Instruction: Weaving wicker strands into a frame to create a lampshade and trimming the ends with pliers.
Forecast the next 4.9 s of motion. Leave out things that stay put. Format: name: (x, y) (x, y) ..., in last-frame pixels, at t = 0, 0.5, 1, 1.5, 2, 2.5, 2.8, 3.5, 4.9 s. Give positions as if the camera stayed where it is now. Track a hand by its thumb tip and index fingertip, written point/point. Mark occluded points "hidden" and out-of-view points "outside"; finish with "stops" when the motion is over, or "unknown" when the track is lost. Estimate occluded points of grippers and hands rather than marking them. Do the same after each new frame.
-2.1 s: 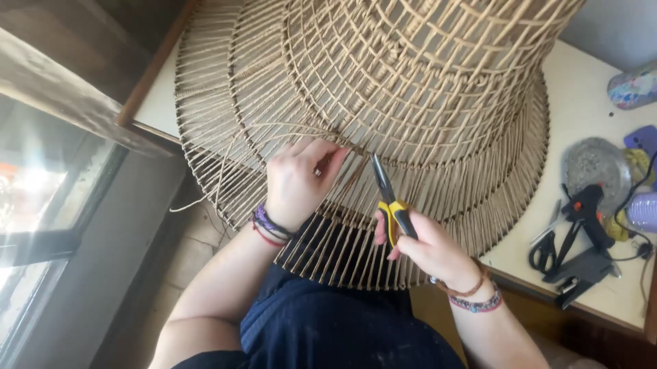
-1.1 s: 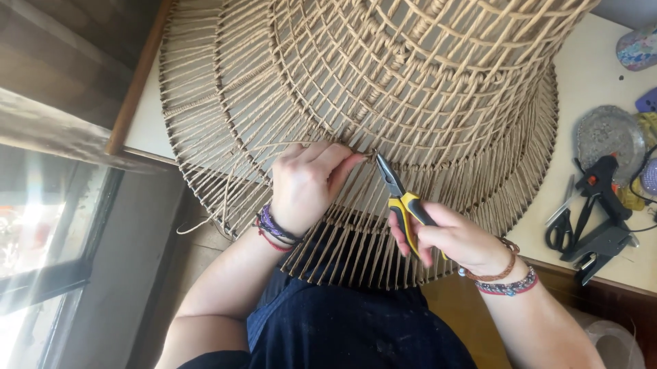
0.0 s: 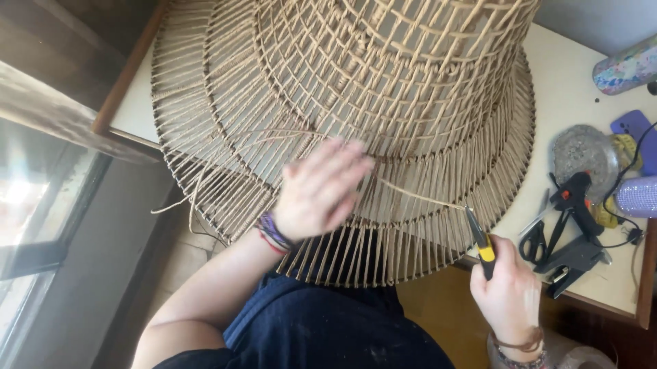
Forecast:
yellow and black needle-nose pliers: (483, 246) (381, 209) (380, 191) (399, 185) (481, 215) (554, 233) (542, 234) (329, 207) (315, 227)
long wicker strand: (416, 196) (331, 160) (343, 143) (342, 134) (391, 140) (430, 170) (412, 172) (412, 172) (391, 176)
left hand: (356, 183)/(369, 163) (337, 164)/(328, 175) (336, 158)/(316, 174) (338, 148)/(323, 145) (345, 182)/(333, 140) (345, 184)/(340, 140) (363, 195)/(357, 149) (339, 204)/(357, 209) (332, 234)/(324, 223)
right hand: (485, 264)/(492, 241) (391, 244)/(366, 228) (390, 230)/(365, 213) (412, 209)/(400, 222) (493, 222)/(496, 219) (548, 252)/(559, 245) (531, 259)/(560, 225) (396, 227)/(407, 198) (451, 208)/(438, 204)

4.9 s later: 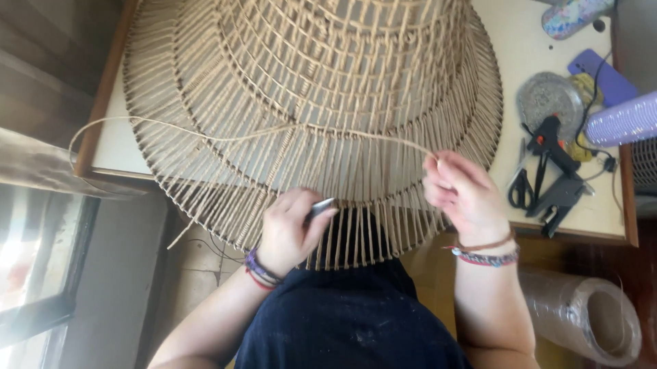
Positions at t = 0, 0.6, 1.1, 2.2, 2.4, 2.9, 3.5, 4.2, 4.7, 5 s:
yellow and black needle-nose pliers: (316, 209) (302, 244) (302, 208) (280, 209) (298, 216) (295, 210) (299, 211) (298, 207) stops
long wicker strand: (375, 136) (375, 140) (344, 138) (326, 128) (320, 130) (320, 129) (328, 129) (349, 132) (348, 131) (388, 138)
left hand: (334, 212)/(324, 204) (329, 227)/(348, 220) (320, 207)/(318, 210) (293, 199)/(289, 210) (309, 217)/(301, 223) (308, 206)/(298, 212) (311, 209)/(300, 215) (309, 205)/(299, 211) stops
right hand: (437, 163)/(425, 162) (438, 144)/(431, 150) (388, 162)/(387, 157) (386, 139)/(402, 168) (382, 140)/(377, 145) (362, 139)/(378, 152) (355, 139)/(370, 145) (396, 140)/(400, 150) (390, 130)/(397, 142) (450, 150)/(438, 146)

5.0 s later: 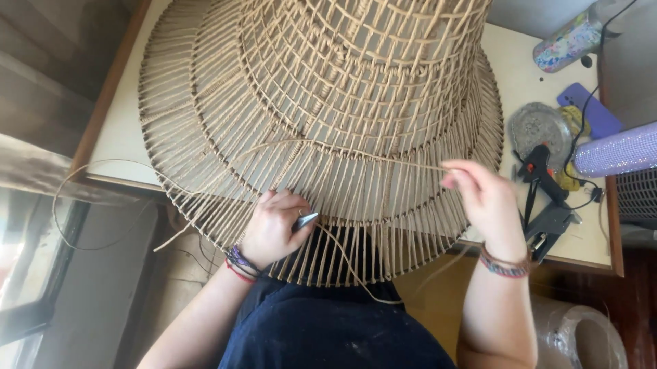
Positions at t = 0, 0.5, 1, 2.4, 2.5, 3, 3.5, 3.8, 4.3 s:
long wicker strand: (400, 162) (382, 195) (369, 184) (417, 168) (419, 179) (354, 157) (378, 162) (400, 159) (370, 158)
right hand: (454, 175)/(443, 171) (376, 180)/(357, 176) (414, 186)/(419, 185) (466, 197)/(480, 203) (468, 208)/(477, 212) (355, 168)/(367, 162) (405, 168)/(420, 171) (448, 158)/(454, 170) (397, 164)/(404, 174)

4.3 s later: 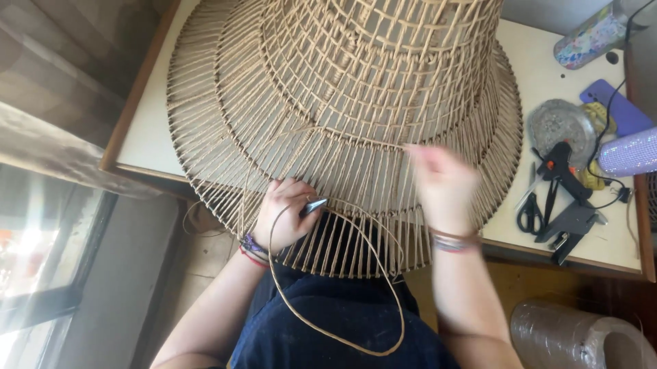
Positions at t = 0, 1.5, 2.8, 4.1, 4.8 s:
long wicker strand: (380, 142) (346, 135) (402, 148) (424, 149) (365, 142)
right hand: (406, 148)/(413, 159) (356, 141)/(370, 148) (444, 154)/(454, 160) (477, 159)/(482, 168) (379, 159)/(395, 155)

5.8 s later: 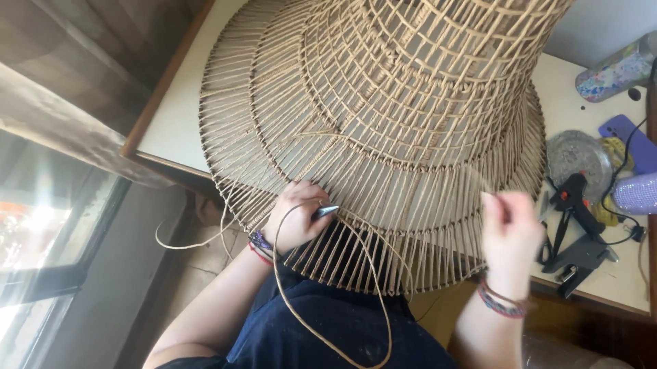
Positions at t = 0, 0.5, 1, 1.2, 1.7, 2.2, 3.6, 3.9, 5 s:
long wicker strand: (457, 167) (445, 183) (451, 181) (398, 163) (408, 168) (425, 171) (366, 146) (407, 163) (368, 145)
right hand: (488, 195)/(492, 198) (506, 212)/(516, 225) (500, 197)/(507, 218) (420, 176)/(437, 171) (444, 180)/(460, 176) (462, 177)/(474, 180) (370, 158)/(388, 168) (445, 177)/(450, 202) (387, 160)/(398, 171)

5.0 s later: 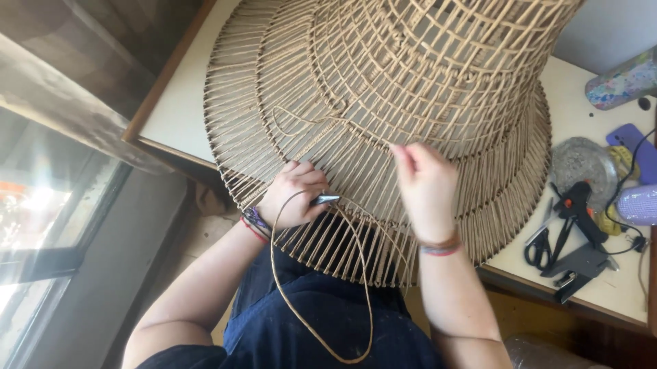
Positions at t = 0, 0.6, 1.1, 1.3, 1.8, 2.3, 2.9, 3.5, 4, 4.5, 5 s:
yellow and black needle-nose pliers: (321, 200) (258, 182) (237, 179) (259, 177) (274, 147) (233, 150) (268, 193) (303, 140) (305, 142) (309, 152) (309, 146)
long wicker strand: (370, 133) (379, 142) (375, 141) (375, 138) (363, 135) (383, 144) (387, 147) (364, 131) (398, 155) (391, 146) (386, 143)
left hand: (335, 201)/(323, 198) (289, 172)/(283, 190) (260, 160)/(258, 123) (279, 145)/(290, 139) (296, 94)/(305, 103) (290, 132)/(308, 116) (275, 177)/(274, 161) (322, 130)/(312, 111) (328, 129)/(324, 115) (322, 136)/(333, 109) (317, 134)/(333, 108)
right hand: (388, 149)/(399, 161) (403, 164)/(413, 165) (403, 160)/(412, 165) (404, 159)/(413, 163) (391, 146)/(404, 161) (427, 162)/(438, 193) (414, 179)/(421, 175) (388, 148)/(409, 178) (450, 189)/(467, 197) (426, 160)/(421, 162) (412, 154)/(434, 189)

